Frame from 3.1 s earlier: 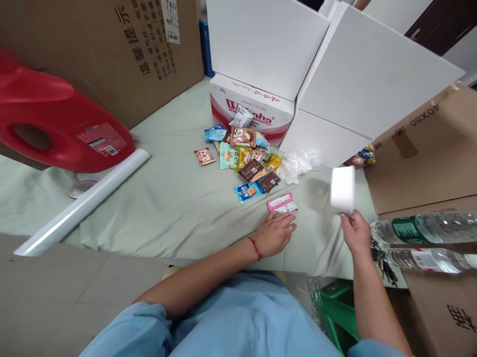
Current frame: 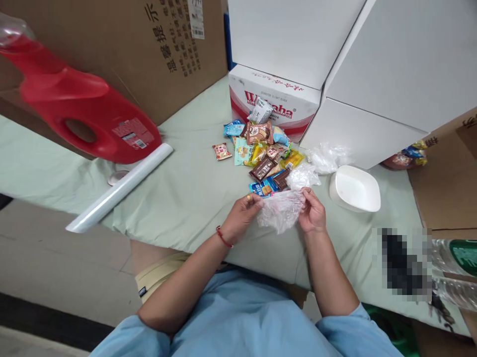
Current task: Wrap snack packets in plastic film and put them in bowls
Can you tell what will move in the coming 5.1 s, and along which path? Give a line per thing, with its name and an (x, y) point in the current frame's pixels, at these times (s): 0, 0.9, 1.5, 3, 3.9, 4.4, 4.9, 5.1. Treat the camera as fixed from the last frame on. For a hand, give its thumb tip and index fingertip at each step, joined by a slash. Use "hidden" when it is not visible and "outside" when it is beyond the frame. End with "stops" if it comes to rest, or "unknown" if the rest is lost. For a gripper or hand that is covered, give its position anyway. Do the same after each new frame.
clear plastic film sheet: (281, 209) (276, 207) (266, 228) (265, 244) (246, 220) (259, 227) (248, 234) (241, 227)
left hand: (268, 202)/(263, 206) (270, 207)/(267, 207) (248, 223)/(249, 227) (249, 230)/(255, 242) (237, 219)/(228, 218) (236, 212)/(248, 212) (246, 208)/(242, 216) (231, 202)/(229, 211)
right hand: (301, 193)/(302, 196) (290, 195)/(292, 197) (300, 191)/(289, 196) unknown

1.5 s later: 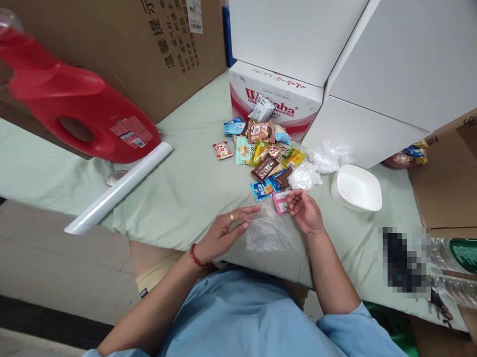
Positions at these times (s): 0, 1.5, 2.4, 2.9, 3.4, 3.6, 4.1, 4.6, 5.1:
clear plastic film sheet: (268, 228) (267, 244) (249, 221) (261, 227) (251, 234) (245, 227) (238, 214) (232, 217) (250, 222)
left hand: (251, 224)/(251, 228) (252, 230)/(258, 242) (239, 219)/(230, 218) (239, 213)/(251, 212) (248, 208)/(244, 216) (232, 202)/(231, 211) (194, 196)/(199, 203) (191, 209)/(199, 209) (226, 214)/(227, 210)

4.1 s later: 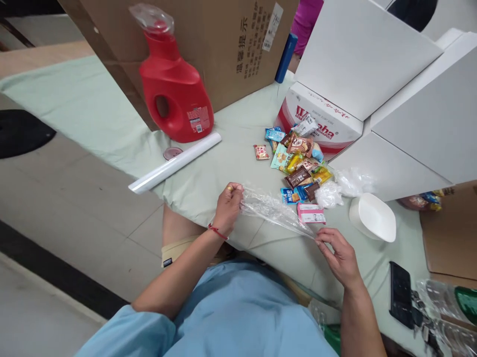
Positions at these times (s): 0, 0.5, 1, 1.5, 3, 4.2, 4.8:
clear plastic film sheet: (276, 211) (270, 213) (288, 221) (283, 217) (310, 237) (339, 222) (302, 214)
left hand: (243, 186)/(242, 193) (245, 196)/(248, 198) (270, 209)/(269, 205) unknown
right hand: (319, 244)/(314, 242) (299, 209)/(297, 211) (311, 213)/(309, 216) (313, 208)/(314, 213) (319, 219)/(317, 220) (393, 238)/(393, 243) (263, 233)/(261, 215)

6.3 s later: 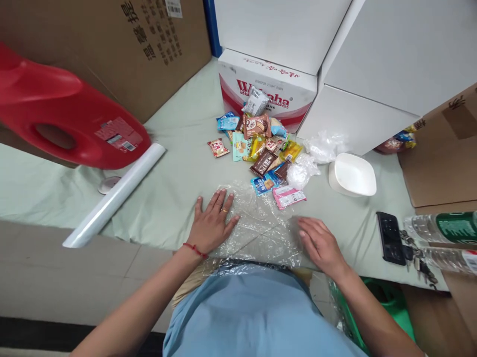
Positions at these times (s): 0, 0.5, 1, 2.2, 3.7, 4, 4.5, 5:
clear plastic film sheet: (257, 228) (243, 232) (243, 232) (243, 232) (243, 232) (243, 232) (245, 224) (241, 212)
dark brown snack packets: (264, 163) (264, 163) (264, 163) (270, 163) (244, 222) (246, 225) stops
left hand: (236, 216)/(234, 195) (233, 220)/(230, 197) (231, 220)/(230, 199) (231, 219)/(228, 198) (228, 215)/(225, 195) (223, 217)/(217, 194) (195, 261)/(222, 243) (204, 218)/(202, 216)
right hand: (299, 236)/(291, 223) (299, 199)/(292, 187) (296, 172)/(288, 161) (266, 175)/(270, 164) (251, 232)/(248, 218) (252, 236)/(248, 214) (279, 259)/(270, 258) (272, 208)/(272, 212)

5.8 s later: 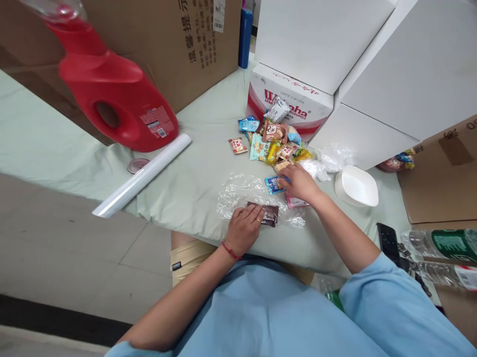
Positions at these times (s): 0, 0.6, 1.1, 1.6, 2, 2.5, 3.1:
clear plastic film sheet: (257, 202) (257, 207) (244, 208) (267, 214) (276, 217) (254, 216) (228, 222)
dark brown snack packets: (264, 214) (263, 215) (253, 210) (260, 213) (269, 216) (254, 216) (228, 222)
left hand: (259, 219)/(267, 211) (261, 219)/(267, 211) (228, 214)/(238, 209) (252, 213)/(254, 214) (264, 235)/(277, 223) (258, 233)/(272, 223) (213, 244)/(222, 240)
right hand: (278, 182)/(278, 180) (262, 196)/(265, 197) (257, 223)/(248, 218) (259, 229)/(250, 222) (289, 222)/(288, 213) (259, 210)/(256, 211) (223, 231)/(230, 215)

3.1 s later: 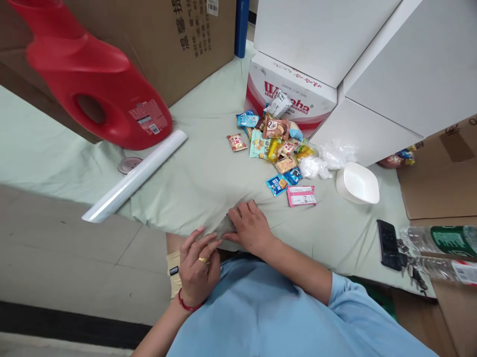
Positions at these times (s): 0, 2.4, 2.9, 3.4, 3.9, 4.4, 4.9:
clear plastic film sheet: (230, 224) hidden (357, 184) stops
dark brown snack packets: (230, 224) hidden (357, 184) stops
clear plastic film sheet: (332, 156) (334, 163) (311, 189) (295, 198) (268, 213) (269, 214) (281, 207)
right hand: (224, 233)/(230, 216) (338, 169)/(342, 172) (321, 193)/(323, 192) (301, 209)/(303, 209) (275, 226)/(264, 225) (283, 215)/(282, 217) (297, 213)/(297, 214)

